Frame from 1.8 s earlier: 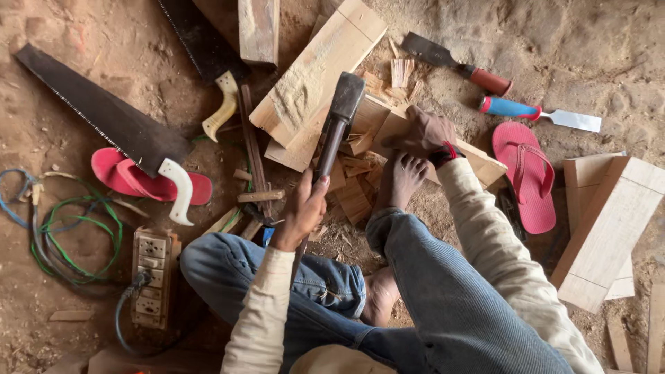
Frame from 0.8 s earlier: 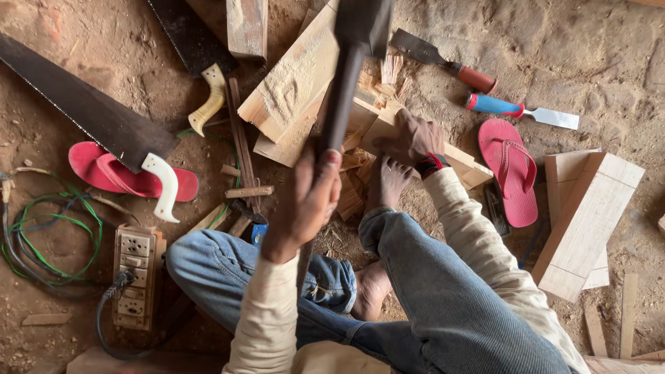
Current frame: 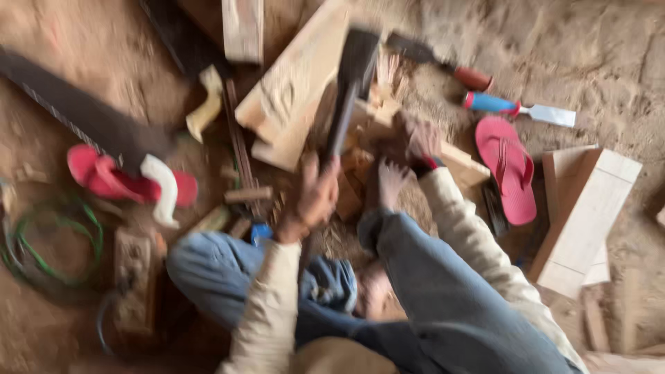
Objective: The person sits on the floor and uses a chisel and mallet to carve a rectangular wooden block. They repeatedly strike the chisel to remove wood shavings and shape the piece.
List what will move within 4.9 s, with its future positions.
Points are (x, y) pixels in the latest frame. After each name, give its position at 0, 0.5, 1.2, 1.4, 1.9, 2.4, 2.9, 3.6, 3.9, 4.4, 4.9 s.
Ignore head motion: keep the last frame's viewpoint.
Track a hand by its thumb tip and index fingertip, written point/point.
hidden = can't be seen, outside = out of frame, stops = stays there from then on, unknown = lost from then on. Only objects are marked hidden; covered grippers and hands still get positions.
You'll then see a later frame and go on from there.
adze hammer with dark wooden handle: (342, 119) (358, 129) (338, 100) (337, 72) (346, 69) (339, 137) (347, 146) (317, 147) (308, 141) (332, 94) (335, 91)
left hand: (338, 155)/(340, 167) (349, 162)/(349, 172) (326, 148)/(334, 155) (316, 138)/(326, 143) (331, 136)/(339, 144) (330, 173)/(334, 178) (342, 174)/(341, 183) (310, 183)/(311, 187) (307, 180)/(311, 183) (317, 170)/(330, 167) (322, 153)/(331, 157)
right hand: (375, 138)/(399, 125) (371, 144)/(397, 123) (369, 143)/(397, 123) (371, 145)/(399, 129) (371, 143)/(399, 127) (370, 142)/(398, 125) (374, 142)/(399, 125) (375, 119)/(393, 110) (372, 140)/(400, 122) (369, 146)/(402, 137) (373, 142)/(402, 131)

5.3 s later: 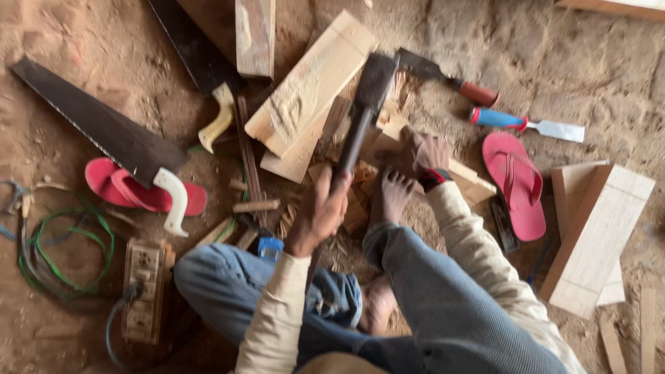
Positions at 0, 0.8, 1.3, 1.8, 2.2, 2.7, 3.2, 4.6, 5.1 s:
adze hammer with dark wooden handle: (356, 135) (357, 88) (381, 104) (350, 134) (362, 131) (355, 99) (365, 90) (357, 150) (354, 113)
left hand: (348, 172)/(352, 180) (334, 156)/(343, 158) (349, 170)/(349, 176) (337, 175)/(345, 177) (348, 173)/(356, 182) (335, 161)/(344, 166) (336, 164)/(345, 167) (347, 176)/(354, 183) (334, 168)/(342, 176)
right hand: (375, 152)/(408, 139) (376, 156)/(408, 146) (374, 158)/(407, 147) (374, 158)/(405, 145) (376, 155)/(410, 148) (376, 154)/(410, 146) (373, 157)/(407, 148) (389, 149)/(405, 133) (381, 157)/(409, 145)

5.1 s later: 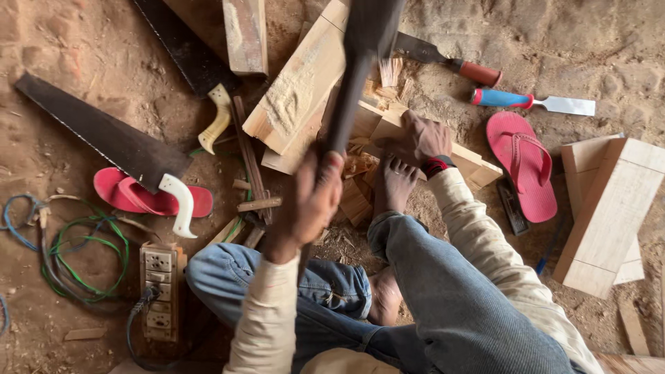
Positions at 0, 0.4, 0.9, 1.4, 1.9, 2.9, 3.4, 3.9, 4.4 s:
adze hammer with dark wooden handle: (348, 104) (337, 82) (347, 115) (340, 144) (352, 132) (323, 88) (344, 103) (341, 124) (350, 148)
left hand: (332, 162)/(341, 169) (318, 149)/(332, 155) (337, 159)/(348, 167) (334, 173)/(335, 180) (342, 168)/(347, 182) (309, 155)/(325, 153) (326, 161)/(333, 169) (336, 168)/(341, 175) (342, 178)/(346, 185)
right hand: (383, 146)/(411, 131) (378, 144)/(411, 132) (389, 143)/(410, 111) (394, 130)/(409, 105) (382, 146)/(411, 130) (381, 146)/(412, 131) (382, 144)/(410, 126) (376, 146)/(406, 125) (378, 146)/(410, 133)

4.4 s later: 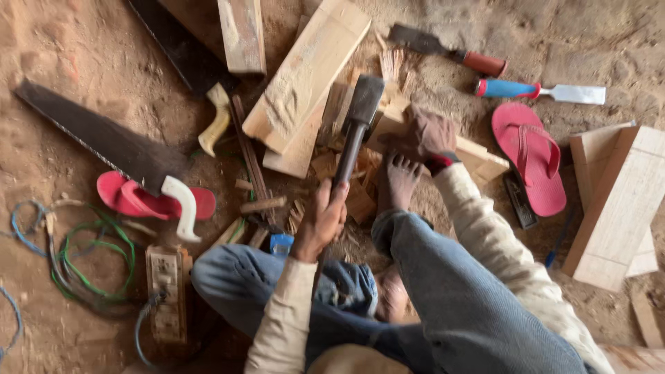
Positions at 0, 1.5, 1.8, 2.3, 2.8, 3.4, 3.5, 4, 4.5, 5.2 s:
adze hammer with dark wooden handle: (351, 145) (307, 164) (308, 165) (321, 154) (334, 154) (334, 152) (335, 150) (330, 159) (303, 143) (222, 242)
wooden block with notched end: (432, 140) (443, 156) (518, 140) outside outside stops
wooden block with scored lines: (622, 208) (622, 208) (622, 208) (622, 208) (628, 207) (476, 148) (434, 155) (425, 157) (428, 161) (424, 173)
left hand: (345, 177)/(349, 183) (320, 205)/(302, 210) (320, 201)/(306, 206) (331, 194)/(317, 201) (339, 191)/(329, 190) (341, 189)/(330, 191) (342, 188)/(328, 193) (337, 200)/(343, 191) (347, 219)/(333, 203) (312, 219)/(293, 211)
right hand: (381, 142)/(413, 127) (341, 125)/(352, 97) (388, 140)/(404, 103) (390, 181)/(399, 147) (539, 197)/(592, 189) (476, 166)/(497, 150) (431, 159)/(442, 134) (431, 154)/(437, 139) (430, 151)/(438, 140) (443, 161)/(433, 130)

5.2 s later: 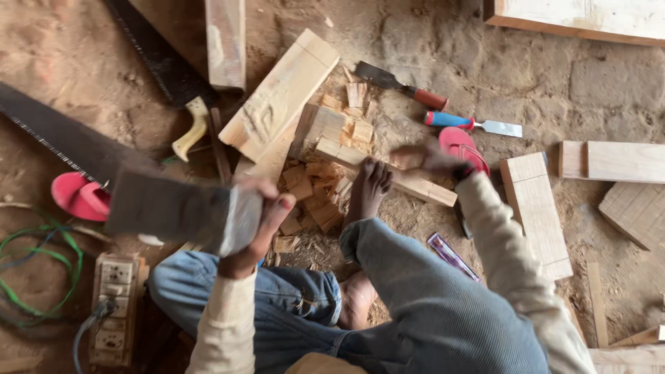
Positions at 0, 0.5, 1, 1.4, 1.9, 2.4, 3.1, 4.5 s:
adze hammer with dark wooden handle: (203, 216) (182, 281) (188, 240) (189, 232) (192, 232) (176, 172) (235, 71) (284, 122)
wide chisel with red-brown handle: (403, 88) (402, 88) (398, 76) (343, 110) (344, 119) (345, 125) (336, 123) (335, 138)
left hand: (286, 201)/(270, 194) (259, 236)/(240, 231) (278, 202)/(259, 202) (278, 199)/(259, 203) (284, 201)/(269, 210) (295, 203)/(274, 206) (284, 140)/(271, 136) (304, 161)/(291, 145)
right hand: (399, 177)/(391, 151) (427, 97)/(436, 85) (423, 22)/(419, 5) (350, 63)/(361, 65) (340, 72)/(352, 78) (317, 118)/(329, 112) (316, 132)/(315, 105) (315, 144)/(310, 110)

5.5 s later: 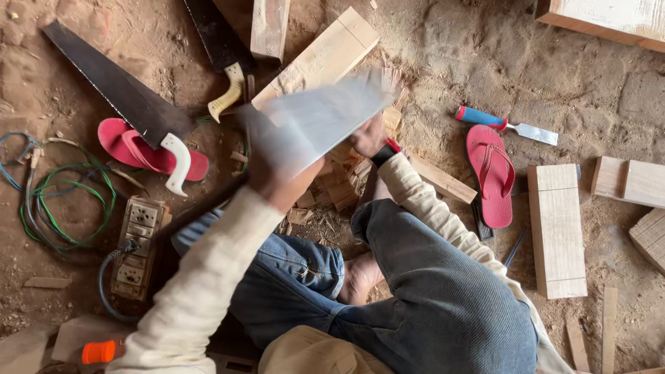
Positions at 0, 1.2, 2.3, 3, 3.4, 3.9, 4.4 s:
adze hammer with dark wooden handle: (306, 125) (271, 154) (274, 179) (267, 173) (206, 46) (300, 14) (324, 55)
wide chisel with red-brown handle: (362, 129) (389, 98) (379, 92) (384, 91) (377, 97) (379, 105) (375, 124)
left hand: (329, 138)/(327, 122) (340, 148)/(339, 143) (332, 172)/(330, 152) (329, 170)/(321, 150) (321, 114)/(317, 94) (348, 117)/(328, 110) (356, 129)/(343, 107)
right hand: (339, 125)/(350, 86) (386, 74)/(396, 74) (368, 66)/(378, 71) (367, 94)/(368, 84) (363, 103)/(376, 79) (354, 108)/(365, 89) (358, 125)/(365, 81)

